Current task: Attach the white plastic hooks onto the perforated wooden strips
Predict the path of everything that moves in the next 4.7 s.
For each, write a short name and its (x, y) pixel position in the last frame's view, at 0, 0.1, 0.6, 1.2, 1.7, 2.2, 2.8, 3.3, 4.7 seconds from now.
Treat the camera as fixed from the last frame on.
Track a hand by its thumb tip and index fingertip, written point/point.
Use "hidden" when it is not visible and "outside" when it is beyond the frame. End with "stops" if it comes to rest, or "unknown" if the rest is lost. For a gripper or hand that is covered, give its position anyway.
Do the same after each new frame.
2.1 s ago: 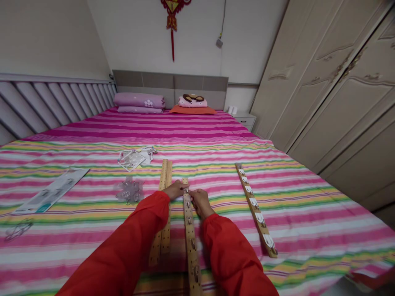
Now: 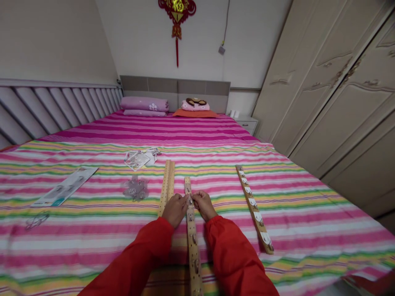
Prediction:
left hand: (187, 202)/(190, 196) (187, 202)/(190, 196) (187, 202)/(189, 198) (188, 203)/(188, 197) (188, 203)/(187, 197) (187, 203)/(188, 196) (179, 202)/(182, 192) (178, 210)/(182, 197) (150, 212)/(156, 210)
right hand: (191, 194)/(195, 196) (191, 194)/(195, 196) (190, 195)/(194, 195) (188, 195)/(193, 194) (191, 203)/(194, 197) (194, 201)/(194, 196) (197, 197)/(196, 204) (199, 200)/(196, 210) (198, 198)/(197, 201)

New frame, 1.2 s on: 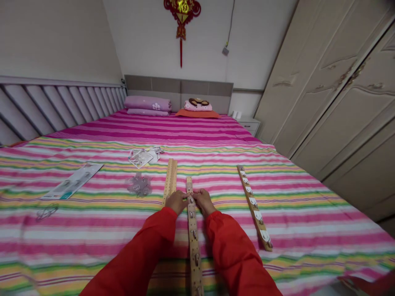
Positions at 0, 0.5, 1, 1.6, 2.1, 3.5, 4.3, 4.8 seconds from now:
clear plastic adhesive hook: hidden hidden hidden hidden hidden (166, 200) (181, 202) (187, 199)
left hand: (189, 200)/(190, 195) (189, 200)/(189, 195) (188, 201)/(190, 194) (181, 199)/(184, 190) (180, 207)/(184, 195) (154, 206)/(160, 204) (168, 208)/(174, 204) (185, 201)/(183, 199)
right hand: (190, 192)/(195, 192) (193, 201)/(196, 194) (195, 198)/(196, 194) (199, 194)/(197, 202) (200, 197)/(198, 207) (200, 196)/(198, 198) (189, 199)/(187, 201) (191, 192)/(191, 195)

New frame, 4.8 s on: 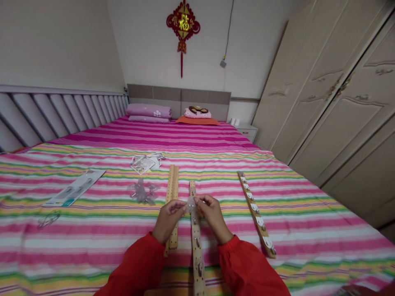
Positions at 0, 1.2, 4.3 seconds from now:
clear plastic adhesive hook: (191, 205) (192, 182) (192, 184)
left hand: (189, 207)/(186, 205) (191, 184)/(189, 182) (185, 184)/(186, 180)
right hand: (195, 197)/(195, 201) (195, 181)/(195, 182) (196, 184)/(196, 180)

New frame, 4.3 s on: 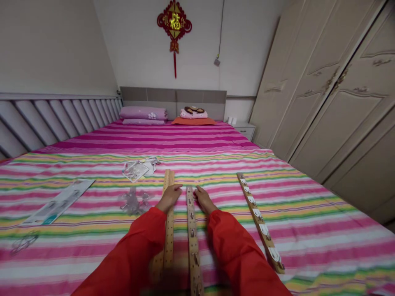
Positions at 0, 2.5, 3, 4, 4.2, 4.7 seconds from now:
perforated wooden strip with clear hooks: (193, 239) (221, 235) (247, 220) (250, 220) (251, 221) (251, 225)
clear plastic adhesive hook: (191, 201) (211, 190) (240, 186) (238, 187) (238, 187) (234, 187)
clear plastic adhesive hook: (189, 190) (208, 178) (236, 175) (233, 177) (233, 176) (230, 178)
left hand: (181, 191)/(182, 186) (135, 230)/(136, 224) stops
right hand: (194, 189)/(193, 185) outside (264, 277)/(259, 269) (270, 271)/(264, 264) (271, 271)/(266, 264) (260, 291)/(258, 279)

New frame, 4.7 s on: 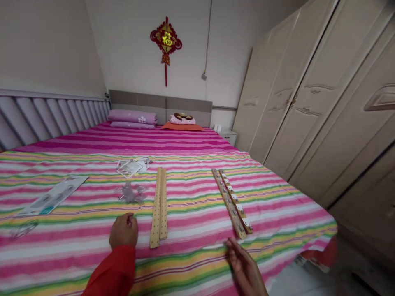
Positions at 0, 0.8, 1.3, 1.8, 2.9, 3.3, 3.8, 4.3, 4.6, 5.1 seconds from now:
perforated wooden strip: (164, 201) (164, 204) (181, 208) stops
clear plastic adhesive hook: hidden hidden hidden hidden (127, 202) (134, 206) (134, 212) (140, 204) (158, 217) (186, 247)
left hand: (130, 217)/(133, 213) (130, 218)/(134, 216) (130, 219)/(133, 216) (133, 212)/(133, 206) (130, 207)/(127, 202) (135, 211)/(135, 210) (130, 216)/(129, 211) (136, 208)/(134, 204) (156, 227)/(157, 224) (181, 265)/(184, 262)
right hand: (233, 245)/(231, 240) (163, 228)/(164, 235) (183, 238)/(183, 245) (195, 235)/(188, 242) (195, 236)/(187, 241) (195, 237)/(188, 241) (195, 237)/(188, 241) (195, 237)/(188, 241) (194, 237)/(189, 242) (196, 230)/(185, 234)

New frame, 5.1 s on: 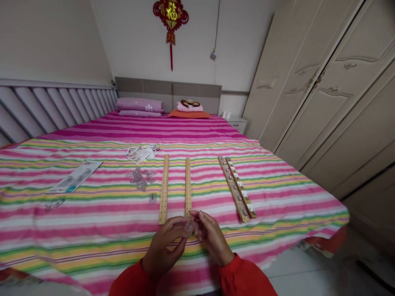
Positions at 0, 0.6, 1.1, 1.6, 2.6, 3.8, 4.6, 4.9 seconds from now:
clear plastic adhesive hook: (190, 225) (191, 234) (190, 216) (189, 215) (188, 216) (193, 216) stops
left hand: (186, 239)/(188, 237) (184, 230)/(186, 227) (187, 211)/(185, 211) (189, 211)/(187, 211) (188, 214)/(184, 210) (194, 204)/(189, 212) (193, 205)/(186, 212) (191, 206)/(187, 213)
right hand: (199, 211)/(190, 215) (195, 236)/(192, 231) (195, 218)/(196, 214) (192, 215)/(195, 213) (192, 213)/(193, 215) (193, 214)/(192, 210) (192, 219)/(195, 215) (193, 218)/(196, 215)

